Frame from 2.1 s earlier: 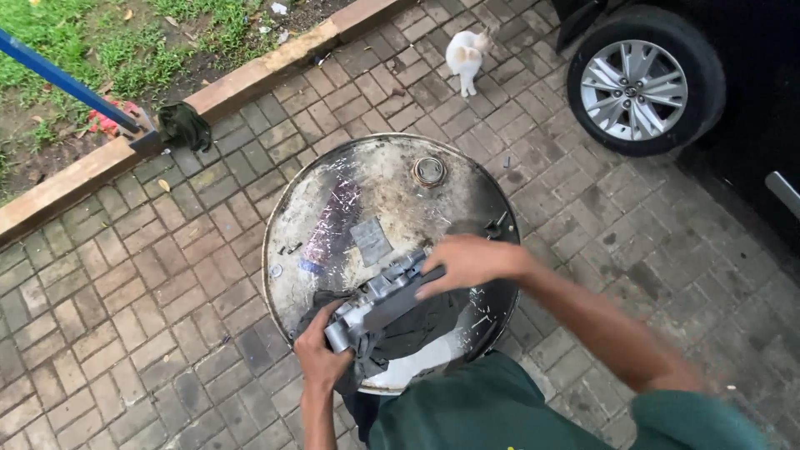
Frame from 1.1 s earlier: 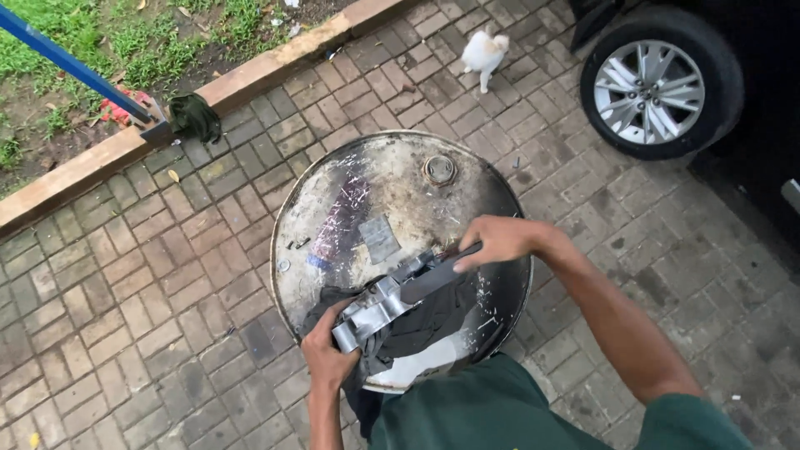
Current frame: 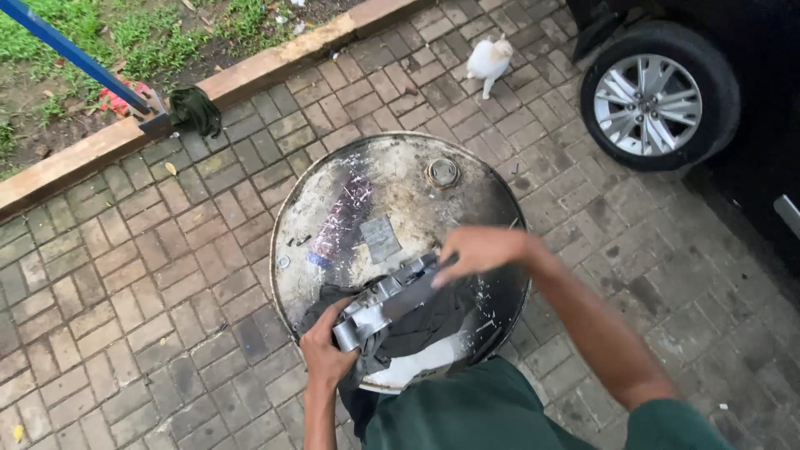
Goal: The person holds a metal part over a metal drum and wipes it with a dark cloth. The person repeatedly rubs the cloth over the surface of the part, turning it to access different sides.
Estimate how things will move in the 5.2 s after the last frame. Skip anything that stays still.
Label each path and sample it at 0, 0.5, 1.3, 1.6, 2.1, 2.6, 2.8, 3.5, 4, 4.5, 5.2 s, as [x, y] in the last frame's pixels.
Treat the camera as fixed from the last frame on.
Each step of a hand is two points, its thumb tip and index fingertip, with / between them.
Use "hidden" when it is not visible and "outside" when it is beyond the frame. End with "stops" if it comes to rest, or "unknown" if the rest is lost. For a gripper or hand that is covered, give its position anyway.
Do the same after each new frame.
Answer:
dark-handled scrub brush: [420, 290] [439, 275] [440, 265] [431, 273] [436, 264] [408, 292] [422, 277] [419, 292] [425, 263] [417, 285] [429, 265]
right hand: [433, 283]/[466, 277] [450, 269]/[476, 272] [458, 260]/[463, 252] [448, 267]/[482, 252] [451, 262]/[472, 271] [424, 287]/[463, 275] [436, 268]/[473, 253] [427, 290]/[464, 267] [443, 259]/[484, 237] [430, 280]/[468, 258] [446, 260]/[476, 250]

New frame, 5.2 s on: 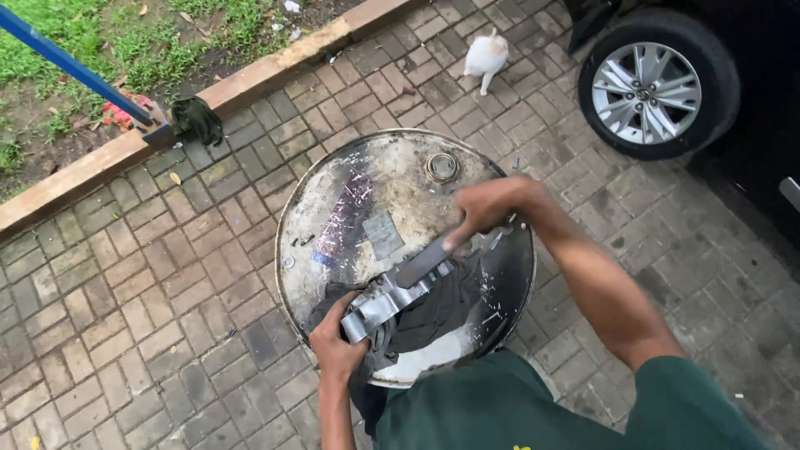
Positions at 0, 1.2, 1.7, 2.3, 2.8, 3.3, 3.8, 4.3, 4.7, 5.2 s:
silver cast metal part: [392, 295] [391, 298] [375, 304] [363, 296] [360, 294] [356, 294] [360, 296] [358, 296] [359, 293] [357, 288]
dark-handled scrub brush: [431, 256] [446, 245] [452, 234] [408, 286] [403, 289] [394, 287] [393, 275] [394, 280] [397, 283] [378, 256]
left hand: [359, 333]/[357, 294] [362, 328]/[357, 297] [342, 343]/[338, 309] [332, 322]/[327, 297] [329, 336]/[325, 306] [329, 329]/[326, 304] [325, 327]/[325, 302] [330, 328]/[330, 299] [326, 329]/[325, 298] [321, 328]/[321, 302]
right hand: [448, 251]/[477, 239] [463, 241]/[481, 250] [460, 244]/[465, 266] [424, 304]/[420, 268] [422, 313]/[408, 274] [409, 314]/[398, 273] [404, 304]/[393, 262] [407, 303]/[393, 265] [412, 308]/[399, 269] [395, 288]/[377, 250]

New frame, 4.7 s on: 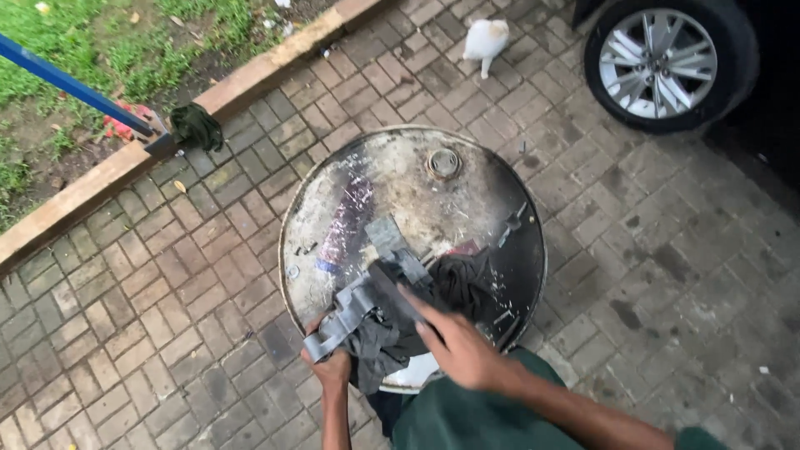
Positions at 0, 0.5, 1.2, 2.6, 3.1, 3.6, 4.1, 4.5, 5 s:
dark-handled scrub brush: [400, 299] [378, 272] [395, 293] [394, 282] [383, 271] [388, 281] [391, 294] [383, 287] [375, 306]
right hand: [417, 324]/[401, 284] [398, 304]/[377, 266] [418, 329]/[393, 287] [412, 319]/[393, 277] [401, 299]/[384, 258] [403, 313]/[388, 268] [411, 331]/[389, 287] [409, 324]/[373, 290] [404, 327]/[380, 296]

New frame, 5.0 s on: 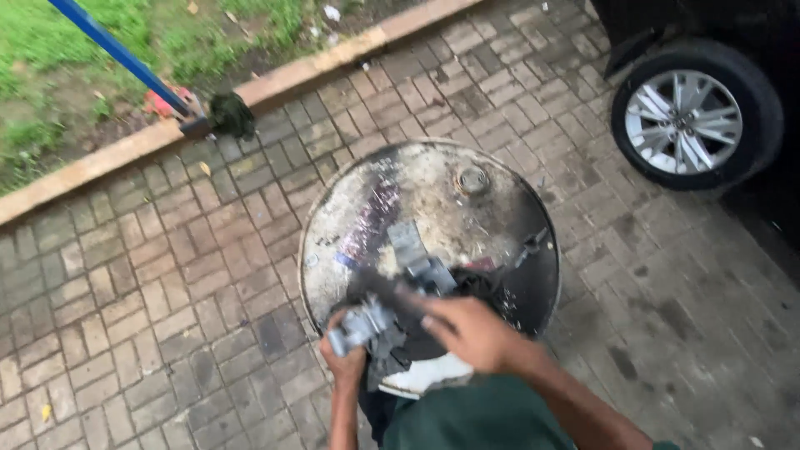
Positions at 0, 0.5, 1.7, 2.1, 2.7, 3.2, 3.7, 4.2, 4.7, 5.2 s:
silver cast metal part: [388, 307] [383, 303] [396, 323] [396, 309] [416, 284] [422, 285] [418, 277] [424, 292] stops
dark-handled scrub brush: [398, 297] [418, 277] [445, 261] [450, 284] [458, 312] [440, 288] [428, 281] [415, 297] [433, 322] [431, 324]
left hand: [356, 334]/[350, 311] [350, 341]/[348, 309] [363, 341]/[360, 316] [367, 334]/[364, 307] [380, 309]/[375, 286] [391, 313]/[381, 289] [392, 294]/[385, 278] [394, 319]/[390, 289] [405, 314]/[388, 288] [398, 314]/[388, 286]
right hand: [424, 321]/[403, 289] [427, 307]/[424, 268] [459, 290]/[457, 248] [464, 311]/[464, 270] [468, 344]/[458, 299] [451, 320]/[440, 271] [435, 313]/[428, 262] [425, 331]/[409, 281] [441, 351]/[435, 306] [437, 359]/[432, 311]

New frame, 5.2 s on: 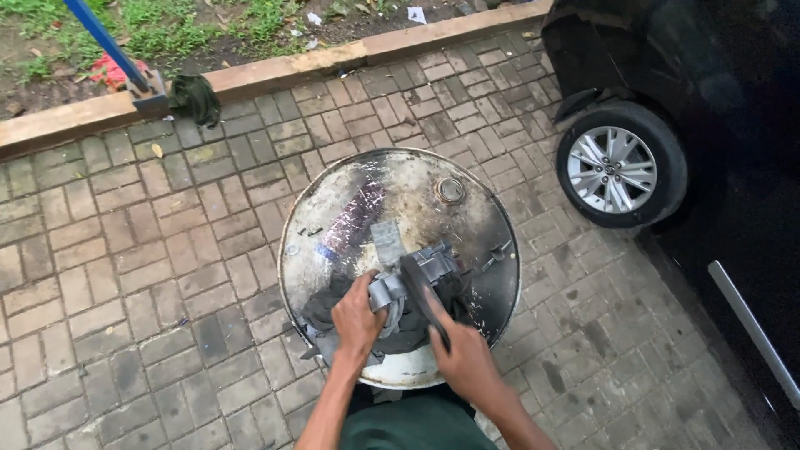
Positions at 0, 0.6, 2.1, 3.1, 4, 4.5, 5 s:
dark-handled scrub brush: [425, 297] [393, 264] [422, 295] [418, 288] [418, 288] [408, 268] [398, 262]
right hand: [429, 328]/[426, 287] [403, 302]/[391, 259] [425, 333]/[423, 287] [420, 323]/[421, 278] [426, 325]/[417, 283] [415, 300]/[407, 263] [403, 295]/[400, 252]

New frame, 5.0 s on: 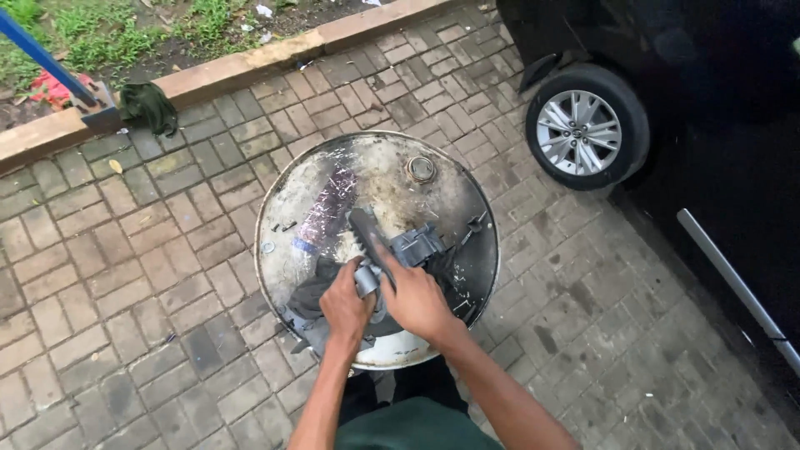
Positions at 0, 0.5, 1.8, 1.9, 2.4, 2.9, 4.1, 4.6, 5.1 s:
dark-handled scrub brush: [374, 246] [381, 253] [403, 265] [393, 247] [392, 243] [398, 243] [416, 279] [423, 272] [425, 277]
right hand: [383, 278]/[375, 236] [390, 285]/[382, 240] [407, 294]/[403, 261] [401, 276]/[393, 240] [402, 267]/[394, 234] [405, 269]/[398, 236] [418, 308]/[420, 261] [427, 301]/[423, 267] [429, 305]/[424, 267]

